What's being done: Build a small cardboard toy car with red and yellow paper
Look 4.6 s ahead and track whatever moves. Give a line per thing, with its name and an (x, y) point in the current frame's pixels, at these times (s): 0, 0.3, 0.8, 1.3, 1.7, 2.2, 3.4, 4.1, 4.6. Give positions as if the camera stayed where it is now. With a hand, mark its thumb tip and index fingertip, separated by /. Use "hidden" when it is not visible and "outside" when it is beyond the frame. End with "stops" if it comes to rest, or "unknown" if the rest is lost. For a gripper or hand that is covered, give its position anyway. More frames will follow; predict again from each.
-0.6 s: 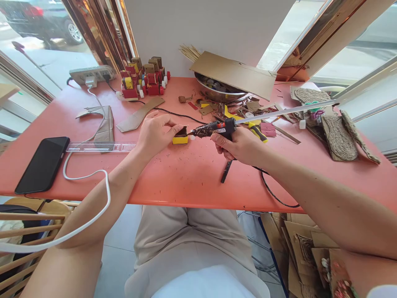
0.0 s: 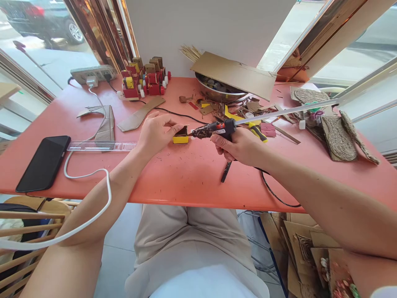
black hot glue gun: (220, 129) (216, 129) (210, 128) (206, 127) (203, 127) (201, 127) (198, 129) (195, 132) (191, 136)
left hand: (179, 124)/(177, 129) (178, 124)/(177, 129) (180, 125)/(178, 130) (175, 120)/(177, 124) (168, 123)/(175, 126) (169, 122)/(176, 125) (168, 117)/(175, 123) stops
right hand: (201, 135)/(217, 150) (198, 135)/(214, 151) (191, 135)/(211, 147) (191, 137)/(210, 149) (187, 137)/(205, 147) (185, 137)/(195, 145) (190, 137)/(190, 142) (187, 140)/(191, 140) (187, 142)/(192, 139)

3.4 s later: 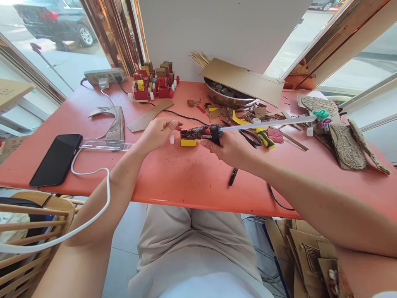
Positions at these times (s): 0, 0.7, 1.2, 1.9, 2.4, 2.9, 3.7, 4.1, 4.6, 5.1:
black hot glue gun: (208, 132) (204, 135) (200, 139) (283, 151) (286, 150) (289, 150) (291, 155) stops
left hand: (178, 119)/(183, 126) (178, 122)/(183, 124) (177, 122)/(183, 123) (189, 143)/(188, 123) (186, 144)/(190, 121) (187, 144)/(190, 124) (186, 142)/(188, 131) (186, 143)/(189, 132) (186, 144)/(189, 134) (191, 144)/(190, 136)
right hand: (199, 140)/(198, 145) (195, 142)/(199, 143) (195, 144)/(199, 141) (259, 154)/(259, 144) unknown

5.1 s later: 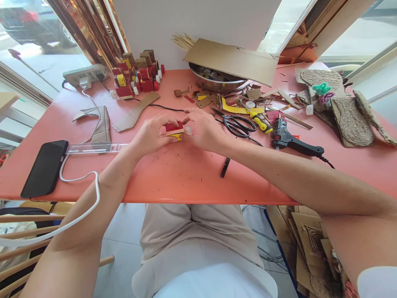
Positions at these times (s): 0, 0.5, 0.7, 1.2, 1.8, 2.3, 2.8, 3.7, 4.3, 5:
left hand: (180, 138)/(178, 130) (178, 138)/(177, 130) (178, 136)/(177, 130) (176, 132)/(177, 130) (182, 134)/(179, 132) (183, 135)/(175, 135) (168, 141)/(176, 131) (171, 136)/(173, 137) (169, 135)/(173, 138) (166, 135)/(173, 136)
right hand: (178, 132)/(177, 130) (178, 136)/(176, 128) (178, 136)/(176, 128) (178, 136)/(176, 129) (179, 136)/(177, 129) (179, 135)/(177, 136) (180, 134)/(177, 137) (180, 135)/(182, 137) (180, 135)/(177, 140) (182, 136)/(177, 136)

